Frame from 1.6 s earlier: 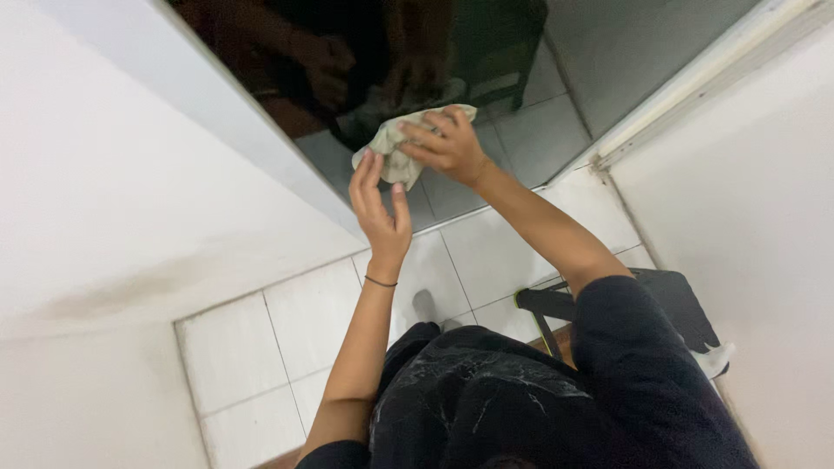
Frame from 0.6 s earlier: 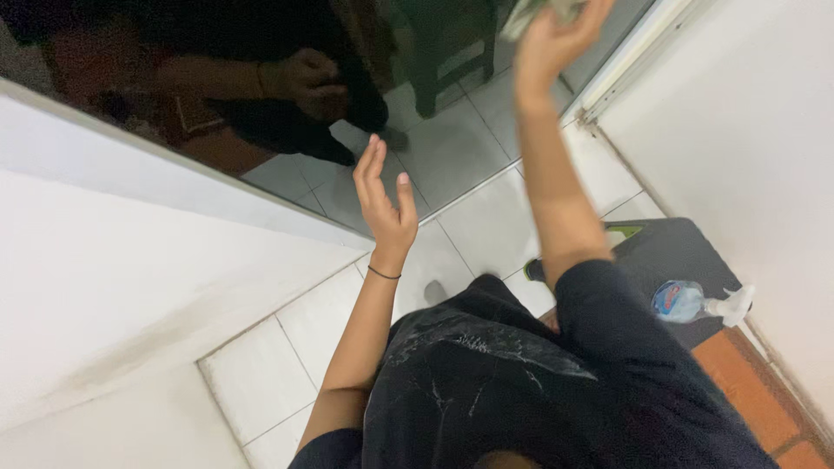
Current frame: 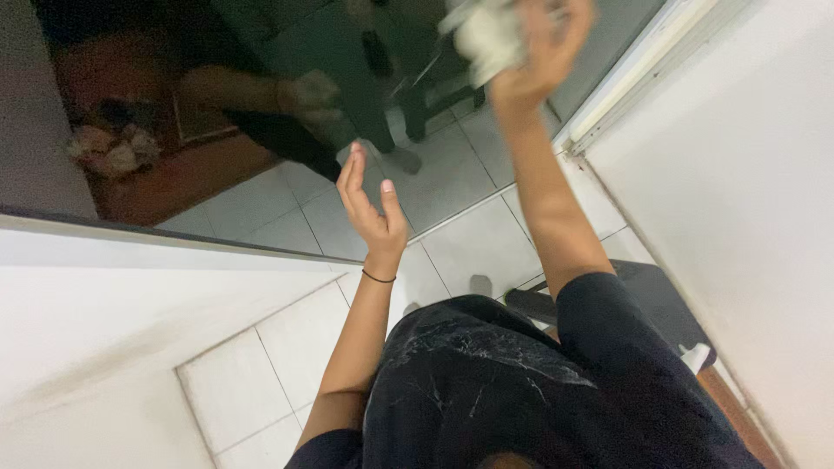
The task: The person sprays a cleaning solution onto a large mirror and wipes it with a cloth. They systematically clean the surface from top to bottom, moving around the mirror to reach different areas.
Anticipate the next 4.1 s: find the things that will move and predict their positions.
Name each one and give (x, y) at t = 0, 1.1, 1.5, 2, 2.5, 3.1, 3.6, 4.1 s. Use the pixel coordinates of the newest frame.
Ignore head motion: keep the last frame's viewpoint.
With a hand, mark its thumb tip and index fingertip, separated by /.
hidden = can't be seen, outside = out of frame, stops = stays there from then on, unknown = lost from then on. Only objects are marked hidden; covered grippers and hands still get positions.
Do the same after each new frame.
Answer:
pale green cleaning cloth: (498, 36) outside (500, 59) (527, 68) (593, 69) (467, 143) (553, 115) (480, 144)
left hand: (384, 179)/(360, 150) (450, 153)/(434, 125) (471, 152)/(456, 125) (459, 169)/(445, 143) (481, 170)/(470, 145) (467, 180)/(455, 157) (458, 198)/(447, 176) (453, 209)/(443, 187)
right hand: (498, 26)/outside outside (529, 62)/(532, 57) (517, 95)/(532, 82) (596, 70)/(620, 56) (485, 148)/(483, 141) (552, 116)/(578, 111) (487, 143)/(492, 136)

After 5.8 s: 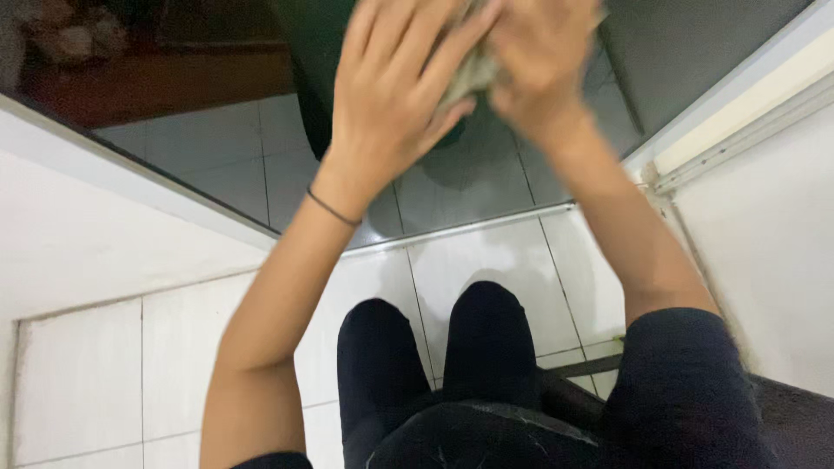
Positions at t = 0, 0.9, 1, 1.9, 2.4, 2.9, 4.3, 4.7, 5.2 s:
pale green cleaning cloth: (474, 55) (329, 64) (334, 90) (335, 184) (336, 212) (252, 157) (322, 246) (341, 252) (343, 244)
left hand: (444, 125)/(447, 66) (324, 116)/(286, 63) (333, 144)/(301, 103) unknown
right hand: (504, 68)/(495, 45) (369, 102)/(359, 52) (363, 148)/(350, 92) unknown

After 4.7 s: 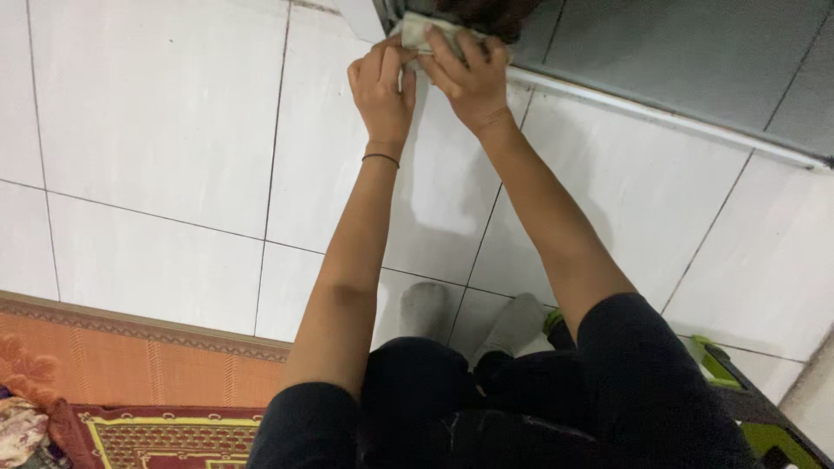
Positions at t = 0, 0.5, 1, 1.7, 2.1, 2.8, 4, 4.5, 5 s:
pale green cleaning cloth: (434, 36) (471, 31) outside (548, 75) outside (593, 94) (686, 111) outside (739, 130)
left hand: (408, 69)/(409, 57) (455, 70)/(462, 49) outside (526, 129)/(536, 82) outside (554, 156)/(589, 108) (613, 169)/(669, 131) outside (674, 167)/(745, 135)
right hand: (433, 65)/(427, 54) (485, 56)/(475, 48) unknown

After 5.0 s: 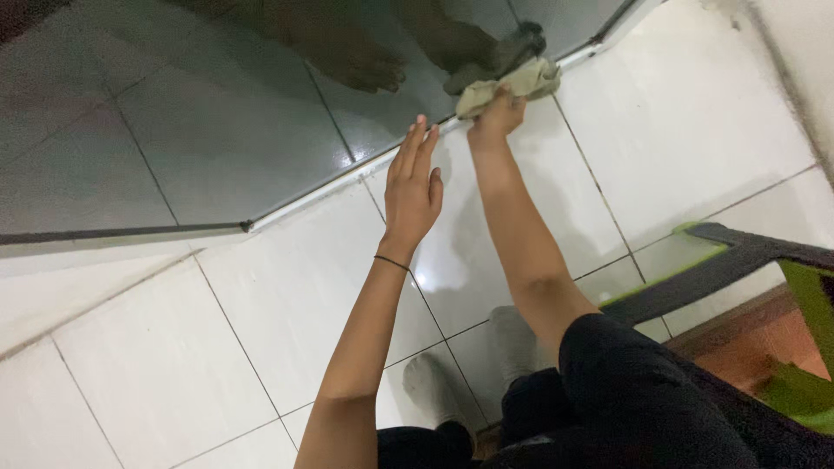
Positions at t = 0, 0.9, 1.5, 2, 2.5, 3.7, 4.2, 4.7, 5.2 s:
pale green cleaning cloth: (508, 86) (583, 60) outside (596, 43) outside outside outside outside hidden
left hand: (431, 169)/(435, 124) (461, 150)/(473, 105) (513, 119)/(540, 66) (501, 128)/(518, 72) (462, 74)/outside outside unknown
right hand: (506, 78)/(512, 72) (574, 53)/(581, 45) outside (592, 32)/(597, 27) outside outside unknown

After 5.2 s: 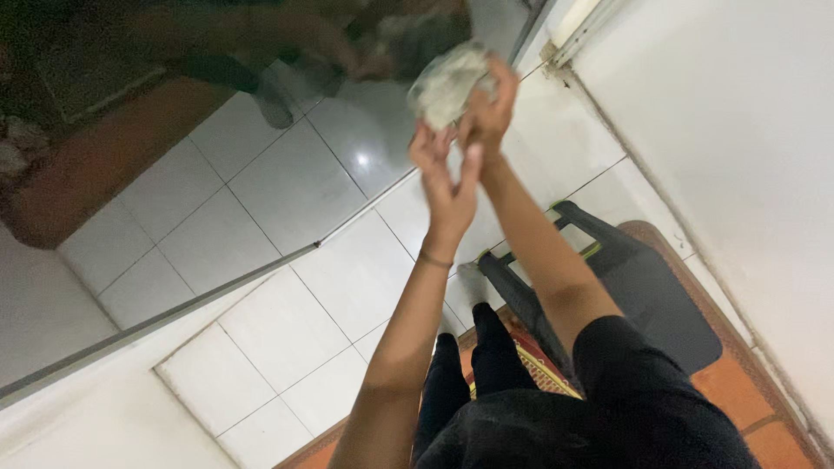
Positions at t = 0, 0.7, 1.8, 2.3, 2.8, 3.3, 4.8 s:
pale green cleaning cloth: (452, 86) (404, 80) outside (295, 85) outside (188, 296) hidden
left hand: (473, 150)/(431, 121) (440, 160)/(387, 127) (579, 91)/outside (307, 270)/(205, 236) (39, 375)/outside (269, 322)/(212, 309) unknown
right hand: (468, 90)/(478, 67) (431, 94)/(435, 80) outside (320, 129)/(332, 98) (0, 150)/outside (216, 287)/(189, 298) unknown

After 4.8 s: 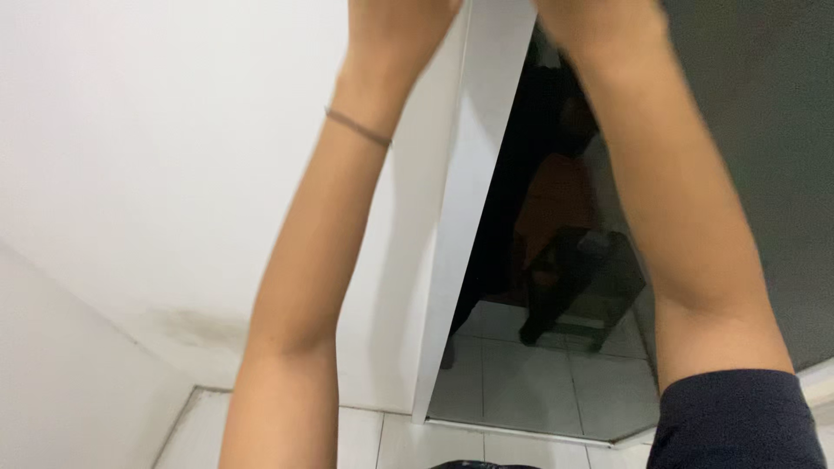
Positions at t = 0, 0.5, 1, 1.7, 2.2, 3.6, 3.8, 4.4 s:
pale green cleaning cloth: hidden hidden (502, 89) (410, 132) (417, 192) (419, 261) (420, 268) (425, 280)

